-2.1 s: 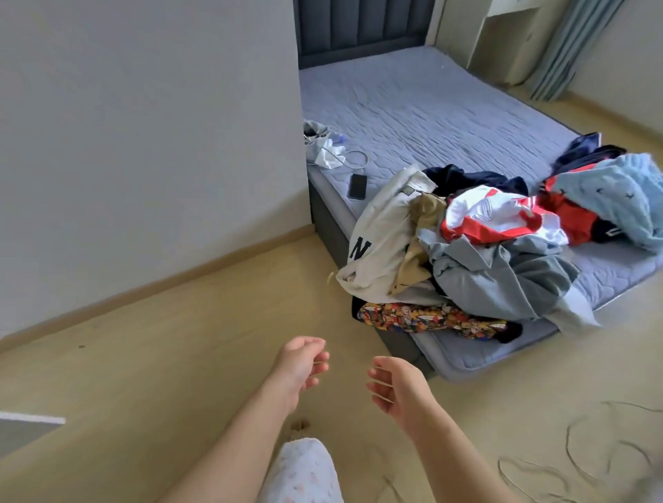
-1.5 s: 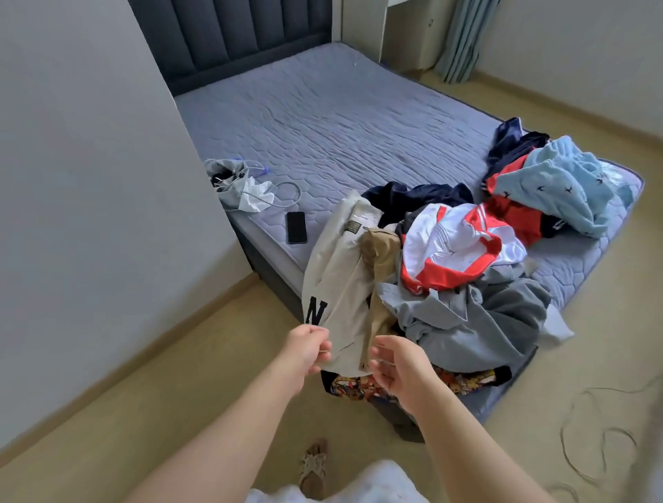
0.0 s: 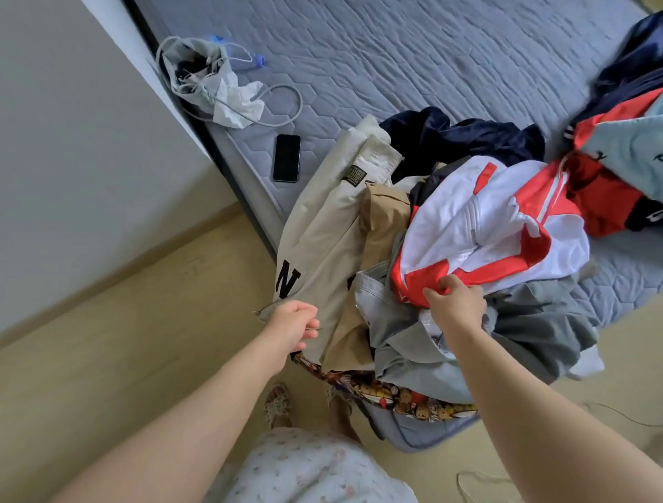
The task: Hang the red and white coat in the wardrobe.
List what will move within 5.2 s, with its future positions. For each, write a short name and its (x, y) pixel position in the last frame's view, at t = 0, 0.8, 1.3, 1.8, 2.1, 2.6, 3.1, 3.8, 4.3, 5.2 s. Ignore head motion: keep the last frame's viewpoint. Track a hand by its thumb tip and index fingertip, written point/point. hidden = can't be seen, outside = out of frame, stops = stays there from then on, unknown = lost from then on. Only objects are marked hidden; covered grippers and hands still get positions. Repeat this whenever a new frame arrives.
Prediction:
red and white coat: (489, 228) (369, 306) (364, 310) (339, 300) (307, 315) (33, 372) outside outside outside hidden
left hand: (311, 308)/(319, 309) (155, 317)/(148, 298) (109, 286)/(116, 285) outside outside outside unknown
right hand: (428, 287)/(433, 287) (142, 285)/(110, 293) (151, 286)/(124, 275) (128, 290)/(151, 307) outside outside outside outside unknown

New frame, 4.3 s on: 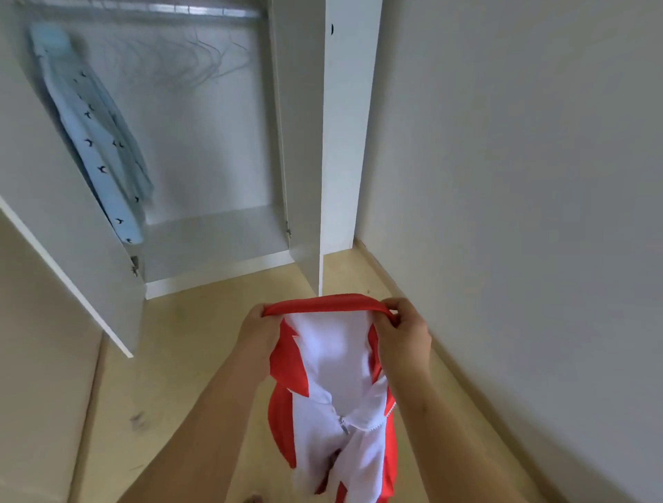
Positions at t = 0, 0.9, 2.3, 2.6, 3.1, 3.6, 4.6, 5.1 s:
red and white coat: (334, 399) (131, 242) (100, 125) (86, 118) (85, 111) (90, 110) (94, 127) (111, 137)
left hand: (273, 315)/(284, 310) (80, 191)/(83, 178) (60, 88)/(60, 81) (45, 79)/(45, 73) (40, 73)/(40, 69) (44, 72)/(43, 71) (56, 93)/(56, 90) (92, 104)/(92, 102)
right hand: (378, 310)/(373, 308) (172, 189)/(166, 199) (117, 99)/(106, 93) (91, 63)/(81, 58) (108, 81)/(96, 58) (104, 64)/(102, 64) (100, 73)/(99, 78) (125, 90)/(132, 94)

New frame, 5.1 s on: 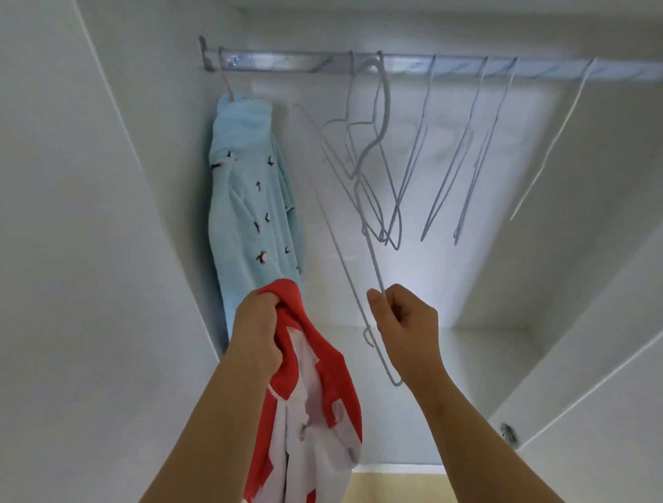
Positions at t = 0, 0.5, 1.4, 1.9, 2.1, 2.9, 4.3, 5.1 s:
red and white coat: (306, 399) (434, 431) (457, 461) (395, 430) (378, 427) (348, 421) (387, 446) (341, 423)
white wire hanger: (352, 228) (535, 278) (658, 313) (584, 354) (542, 370) (494, 405) (606, 340) (478, 331)
left hand: (286, 291)/(287, 288) (402, 304)/(419, 311) (443, 315)/(464, 312) (354, 317)/(368, 306) (331, 317)/(325, 311) (371, 305)/(366, 299) (443, 278)/(382, 278) (351, 282)/(321, 297)
right hand: (371, 290)/(396, 322) (511, 340)/(519, 386) (536, 345)/(548, 347) (524, 304)/(518, 292) (513, 303)/(512, 312) (453, 336)/(491, 361) (438, 336)/(429, 350) (407, 346)/(396, 344)

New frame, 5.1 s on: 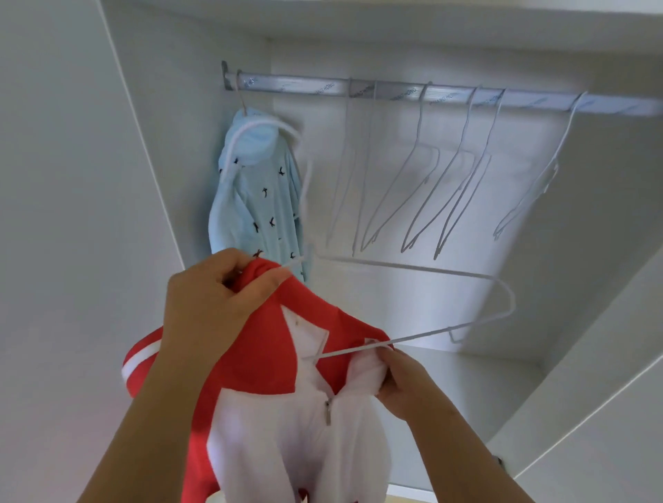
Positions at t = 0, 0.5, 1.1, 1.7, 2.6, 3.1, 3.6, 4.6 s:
red and white coat: (285, 399) (308, 404) (306, 391) (306, 395) (312, 410) (343, 394) (352, 403) (349, 400)
white wire hanger: (326, 290) (315, 307) (306, 289) (283, 308) (334, 341) (340, 310) (364, 299) (378, 311)
left hand: (293, 268)/(267, 278) (267, 302)/(285, 295) (249, 281)/(268, 282) (263, 272)/(267, 274) (342, 303)/(342, 310) (348, 270)/(354, 275) (385, 272)/(387, 272) (362, 289)/(331, 314)
right hand: (370, 346)/(361, 345) (417, 362)/(402, 348) (453, 283)/(396, 313) (385, 310)/(374, 313) (436, 289)/(438, 295) (429, 295)/(424, 299) (396, 287)/(394, 320) (423, 285)/(422, 322)

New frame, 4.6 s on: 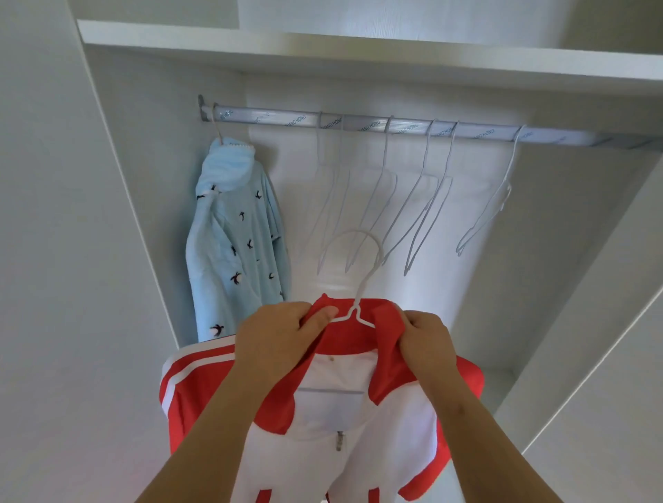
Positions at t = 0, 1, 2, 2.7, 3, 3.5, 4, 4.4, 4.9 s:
red and white coat: (326, 415) (349, 425) (305, 386) (259, 297) (258, 250) (257, 259) (246, 264) (252, 275) (252, 275)
white wire hanger: (351, 327) (359, 334) (288, 305) (252, 201) (250, 111) (247, 138) (247, 139) (247, 139) hidden
left hand: (334, 307)/(307, 333) (291, 290)/(307, 297) (231, 295)/(248, 288) (212, 216)/(220, 211) (208, 189)/(215, 182) (207, 199)/(211, 196) (208, 222)/(217, 221) (214, 278)/(221, 274) (292, 486)/(301, 483)
right hand: (392, 300)/(393, 335) (382, 313)/(401, 349) (298, 339)/(290, 329) (256, 232)/(253, 213) (238, 163)/(247, 134) (248, 191)/(246, 172) (231, 219)/(238, 205) (250, 276)/(239, 270) (333, 502)/(327, 492)

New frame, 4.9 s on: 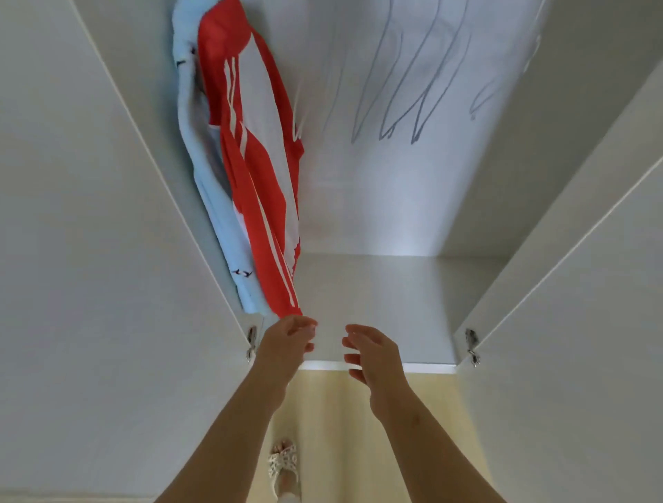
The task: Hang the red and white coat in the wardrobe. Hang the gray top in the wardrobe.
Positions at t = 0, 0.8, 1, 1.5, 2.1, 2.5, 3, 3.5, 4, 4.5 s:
left hand: (312, 326)/(320, 323) outside outside unknown
right hand: (349, 336)/(343, 329) outside outside unknown

